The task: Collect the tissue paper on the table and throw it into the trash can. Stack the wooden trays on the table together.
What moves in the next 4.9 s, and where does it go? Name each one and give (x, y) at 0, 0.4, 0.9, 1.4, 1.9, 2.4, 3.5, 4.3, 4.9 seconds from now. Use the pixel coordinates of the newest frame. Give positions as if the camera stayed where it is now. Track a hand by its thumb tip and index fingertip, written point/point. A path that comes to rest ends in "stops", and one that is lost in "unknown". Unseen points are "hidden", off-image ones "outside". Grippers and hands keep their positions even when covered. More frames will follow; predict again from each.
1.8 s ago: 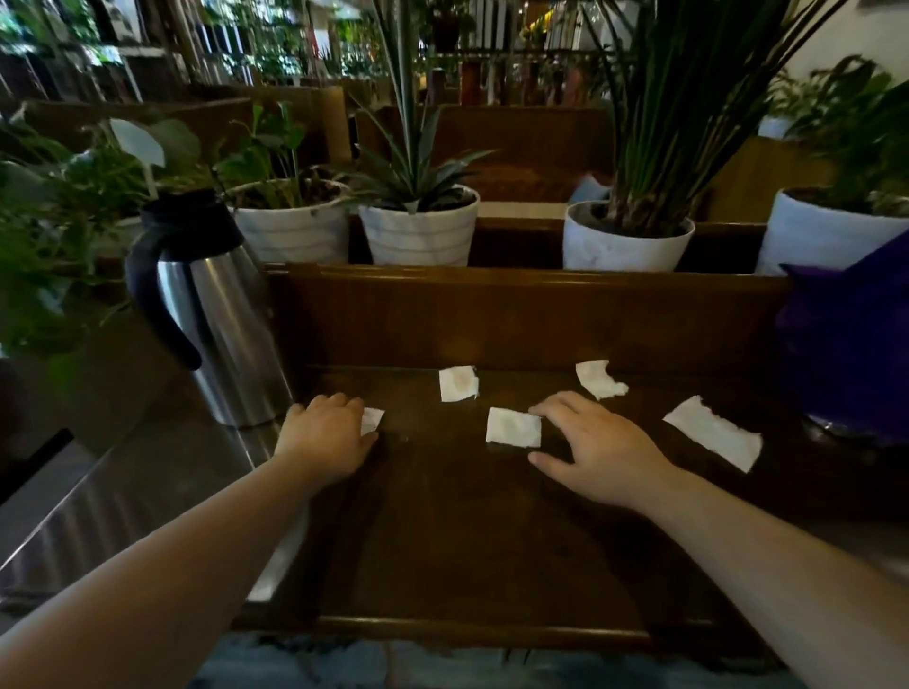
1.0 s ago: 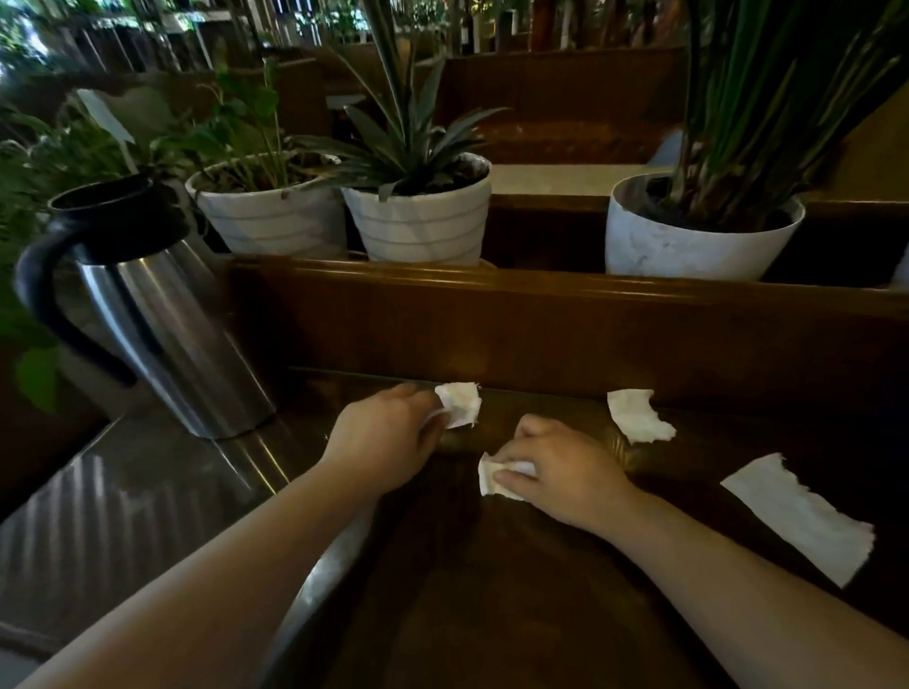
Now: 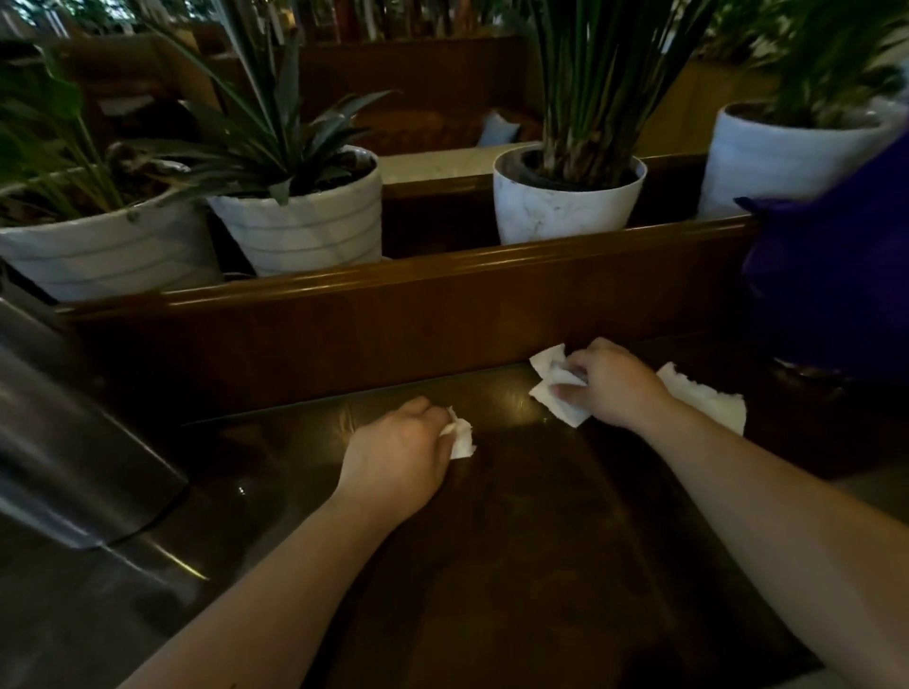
small white tissue piece: (459, 436) (518, 446) (655, 416) (823, 469) outside outside outside hidden hidden
square white tissue piece: (562, 402) (629, 434) (711, 431) (895, 509) outside outside outside hidden hidden
torn white tissue scrap: (554, 365) (610, 401) hidden hidden hidden hidden hidden hidden hidden
long white tissue strip: (706, 402) (706, 402) (679, 391) (871, 449) outside outside outside hidden hidden
left hand: (453, 429)/(455, 415) (514, 429)/(518, 406) (649, 401)/(641, 381) (813, 451)/(790, 431) outside outside outside outside unknown
right hand: (552, 383)/(560, 370) (621, 401)/(624, 398) (705, 408)/(701, 399) (869, 477)/outside outside outside outside outside unknown

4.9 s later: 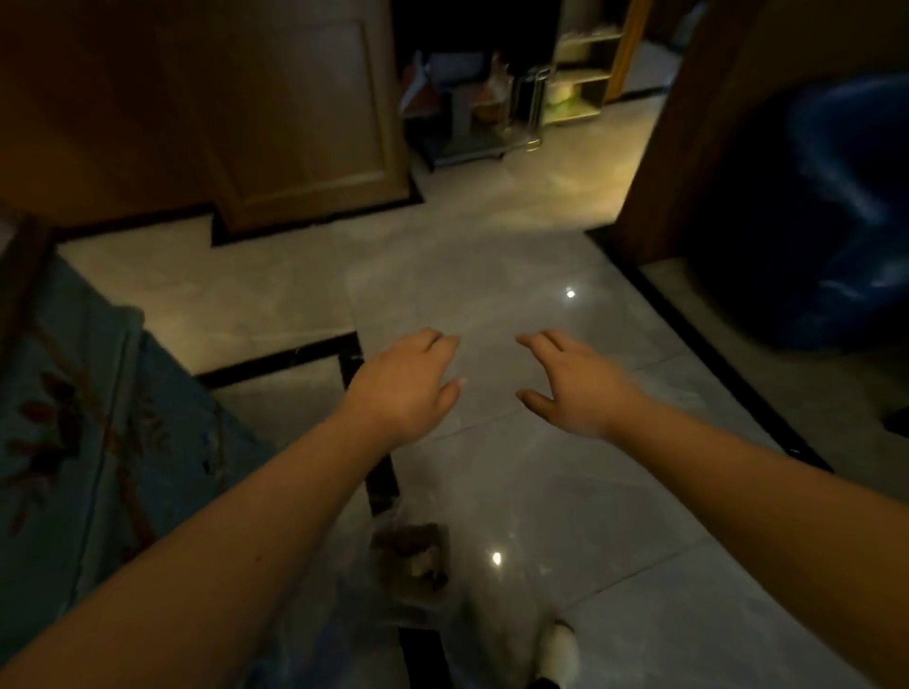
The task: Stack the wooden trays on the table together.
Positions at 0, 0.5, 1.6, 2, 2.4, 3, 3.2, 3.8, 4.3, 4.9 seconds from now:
left hand: (465, 374)/(455, 328) outside outside outside outside outside outside outside outside outside
right hand: (515, 390)/(518, 330) outside outside outside outside outside outside outside outside outside

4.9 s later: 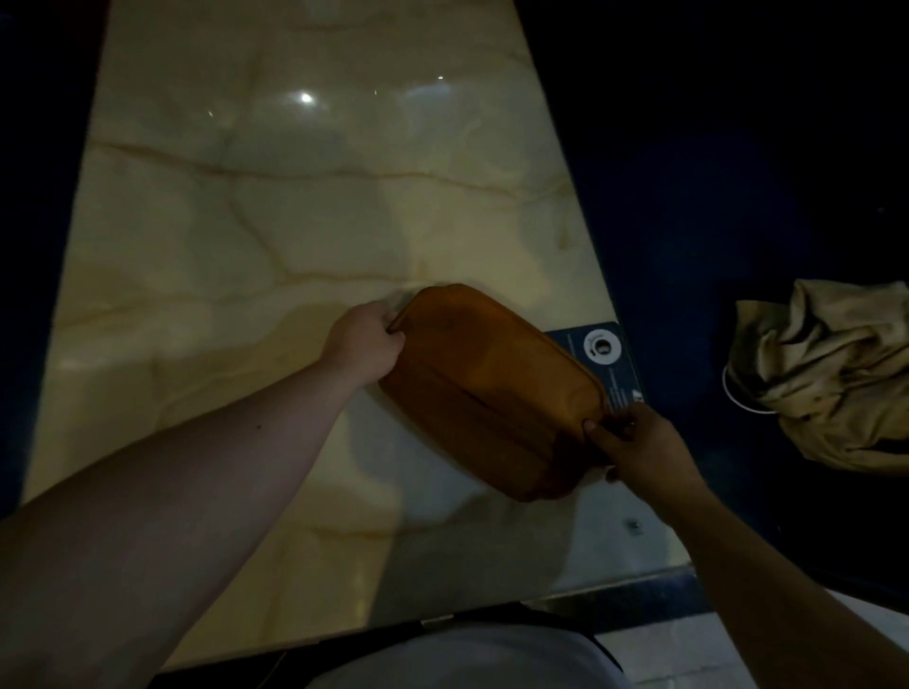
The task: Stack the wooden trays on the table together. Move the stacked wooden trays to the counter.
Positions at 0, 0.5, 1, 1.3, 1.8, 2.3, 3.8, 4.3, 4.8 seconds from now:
left hand: (399, 336)/(398, 330) (408, 341)/(399, 322) (414, 330)/(406, 315) (440, 314)/(412, 308) (433, 321)/(406, 302) (358, 316)/(366, 316) unknown
right hand: (586, 422)/(600, 423) (590, 420)/(609, 419) (596, 417)/(621, 406) (581, 442)/(596, 436) (582, 427)/(594, 430) (651, 373)/(636, 390) unknown

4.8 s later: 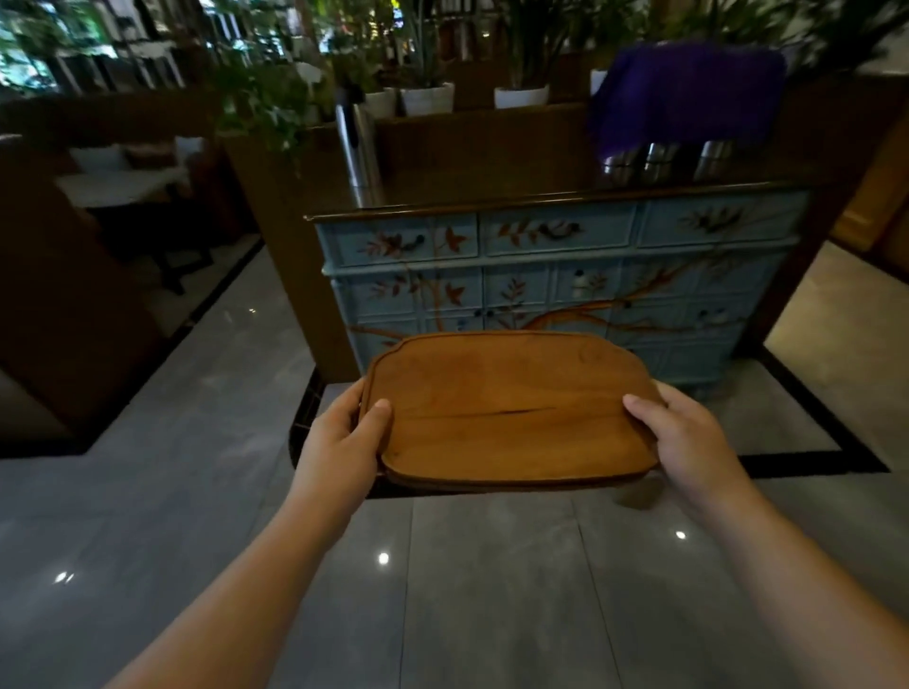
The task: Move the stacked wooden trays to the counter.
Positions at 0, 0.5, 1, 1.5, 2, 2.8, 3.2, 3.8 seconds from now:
light brown wooden tray: (511, 409) (549, 263) (531, 197) (515, 162) (525, 156) (518, 168) stops
left hand: (384, 393)/(393, 371) (471, 250)/(477, 235) (470, 194)/(479, 185) (470, 152)/(475, 148) (483, 155)/(476, 155) (482, 167)/(474, 171) stops
right hand: (623, 389)/(607, 385) (621, 257)/(609, 254) (586, 188)/(576, 185) (557, 153)/(552, 161) (556, 136)/(557, 150) (541, 152)/(551, 163) (539, 156)/(555, 167) (540, 157)/(559, 168)

